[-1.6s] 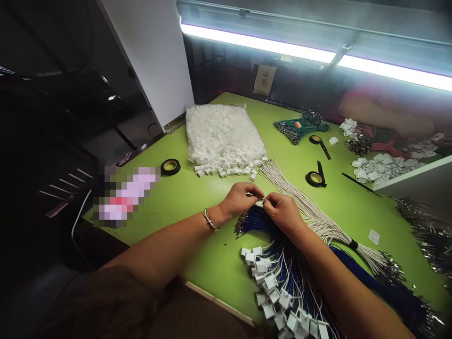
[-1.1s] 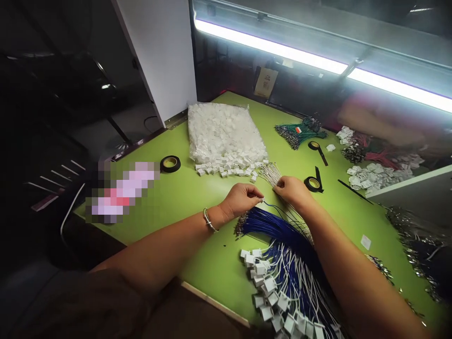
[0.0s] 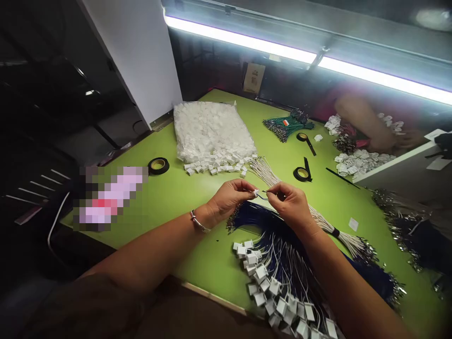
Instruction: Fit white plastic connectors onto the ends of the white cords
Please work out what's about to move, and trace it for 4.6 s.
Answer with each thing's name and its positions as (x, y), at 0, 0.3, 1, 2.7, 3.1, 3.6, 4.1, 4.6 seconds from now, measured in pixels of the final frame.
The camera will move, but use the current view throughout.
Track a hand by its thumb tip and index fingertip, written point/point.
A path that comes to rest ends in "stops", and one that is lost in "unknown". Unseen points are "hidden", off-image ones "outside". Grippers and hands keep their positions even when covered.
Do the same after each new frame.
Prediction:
white plastic connector: hidden hidden hidden hidden (250, 189) (252, 193) (253, 199) (250, 194)
left hand: (258, 196)/(254, 191) (258, 197)/(253, 193) (260, 199)/(257, 197) (226, 173)/(232, 173) (253, 190)/(253, 185) (254, 190)/(254, 190) stops
right hand: (270, 194)/(268, 197) (268, 195)/(267, 199) (267, 199)/(264, 202) (258, 192)/(258, 196) (259, 195)/(258, 199) (257, 198)/(257, 204) (258, 199)/(256, 204) (258, 174)/(255, 173)

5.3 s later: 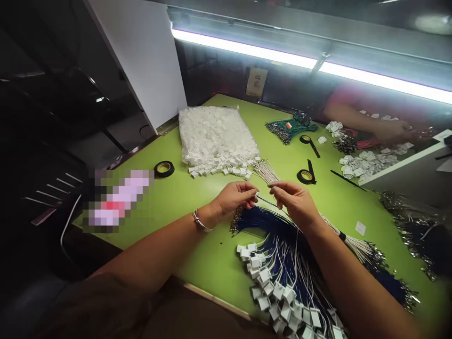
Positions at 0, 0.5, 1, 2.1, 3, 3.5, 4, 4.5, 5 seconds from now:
white plastic connector: hidden hidden hidden hidden hidden (249, 190) (256, 193) (257, 196) (256, 202)
white cord: (291, 209) (286, 211) (286, 219) (302, 256) hidden hidden hidden hidden hidden
blue cord: (281, 210) (282, 214) (283, 220) hidden hidden hidden hidden hidden hidden
blue cord: hidden hidden hidden hidden (272, 215) (273, 211) (280, 210) (280, 213) (279, 217)
left hand: (260, 192)/(258, 194) (260, 193)/(258, 195) (263, 196)/(259, 200) (298, 284)/(299, 283) (227, 174)/(231, 167) (253, 185)/(251, 184) (258, 191)/(258, 189) (261, 195)/(257, 194) (261, 201)/(257, 199)
right hand: (272, 189)/(269, 188) (269, 196)/(265, 200) (265, 201)/(264, 207) (272, 196)/(272, 200) (253, 204)/(252, 209) (256, 199)/(254, 201) (265, 198)/(262, 200) (266, 203)/(266, 208) (263, 206)/(264, 212)

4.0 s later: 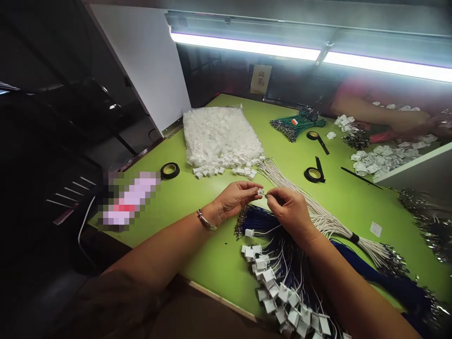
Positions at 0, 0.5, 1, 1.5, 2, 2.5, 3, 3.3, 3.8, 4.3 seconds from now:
white plastic connector: (260, 192) (262, 196) (261, 202) (262, 199) (261, 200) (260, 199) (260, 199) (259, 199) (261, 196) (263, 198)
white cord: hidden hidden hidden hidden hidden (312, 201) (314, 205) (295, 207) (293, 216) (294, 218)
blue cord: (286, 210) (285, 213) (285, 217) (288, 215) (284, 214) (280, 214) (280, 213) (280, 213) (285, 216) (288, 219)
left hand: (262, 191)/(262, 188) (265, 195)/(261, 193) (265, 200)/(261, 199) (266, 197)/(262, 197) (266, 197)/(262, 197) (266, 198)/(261, 197) (266, 197)/(260, 197) stops
right hand: (270, 197)/(267, 200) (271, 202)/(271, 208) (267, 205)/(269, 212) (269, 203)/(270, 211) (270, 187)/(269, 193) (267, 172)/(267, 175) (269, 178)/(268, 181) (261, 178)/(260, 180) (270, 198)/(270, 202) (273, 200)/(272, 204)

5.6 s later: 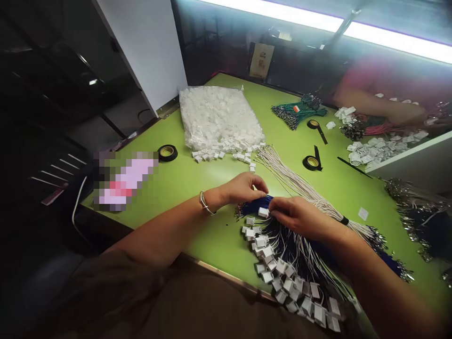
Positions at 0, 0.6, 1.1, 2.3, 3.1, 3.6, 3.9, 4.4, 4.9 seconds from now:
blue cord: hidden hidden hidden (276, 216) (288, 198) (288, 201) (289, 201) (287, 198) (283, 197)
left hand: (264, 193)/(267, 194) (258, 195)/(269, 195) (253, 166)/(255, 167) (248, 170)/(252, 172) (267, 178)/(266, 177) (269, 177)/(266, 182) (270, 183)/(268, 182) (269, 183)/(265, 183) (266, 182)/(264, 181)
right hand: (275, 213)/(272, 216) (329, 267)/(319, 264) (292, 219)/(283, 218) (260, 212)/(257, 214) (272, 185)/(269, 188) (271, 188)/(271, 194) (270, 188)/(268, 192) (271, 177)/(269, 182) (268, 164)/(265, 166)

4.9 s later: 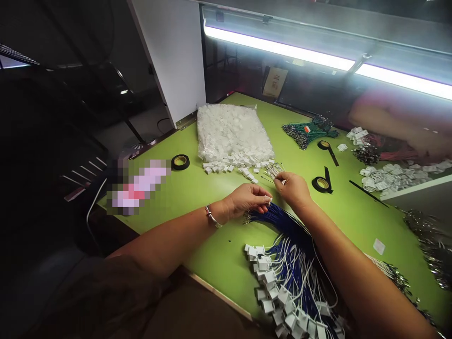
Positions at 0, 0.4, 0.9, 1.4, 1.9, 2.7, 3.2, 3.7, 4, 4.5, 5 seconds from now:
white plastic connector: (269, 201) (271, 198) (273, 201) (274, 206) (275, 209) (277, 210) (293, 283) (293, 283) (293, 283) hidden hidden
white plastic connector: hidden hidden hidden hidden hidden hidden hidden hidden hidden (264, 182) (270, 198)
white cord: (300, 212) (306, 219) (303, 222) (302, 227) (302, 231) (305, 232) hidden hidden hidden hidden hidden
blue cord: (292, 219) (296, 221) (297, 225) (298, 229) (299, 232) (300, 235) hidden hidden hidden hidden hidden
blue cord: hidden hidden hidden hidden hidden hidden hidden hidden (285, 221) (290, 218) (295, 218)
left hand: (275, 201)/(272, 200) (275, 197)/(274, 198) (276, 199)/(276, 200) (280, 205)/(277, 207) (281, 205)/(278, 207) (282, 212)/(280, 211) (284, 232)/(289, 235) (251, 185)/(253, 187) (255, 176)/(261, 176) (269, 185)/(265, 186) (275, 192)/(269, 200)
right hand: (277, 182)/(274, 184) (280, 190)/(277, 194) (284, 204)/(282, 208) (282, 207)/(282, 215) (283, 209)/(278, 212) (285, 209)/(282, 211) unknown

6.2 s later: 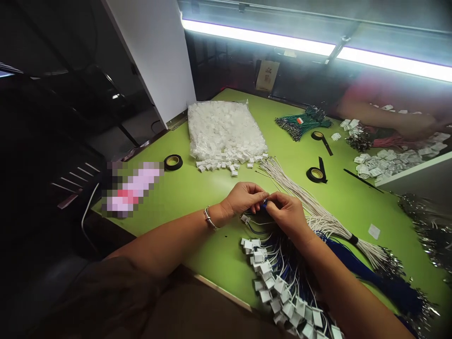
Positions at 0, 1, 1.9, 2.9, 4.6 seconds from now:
white cord: hidden (303, 209) (303, 214) (297, 220) hidden
left hand: (271, 194)/(266, 199) (275, 200)/(269, 205) (271, 192)/(266, 197) (273, 195)/(267, 200) (297, 319)/(313, 296)
right hand: (270, 202)/(267, 205) (277, 189)/(278, 194) (278, 195)/(277, 195) (274, 204)/(272, 210) (270, 222)/(264, 221)

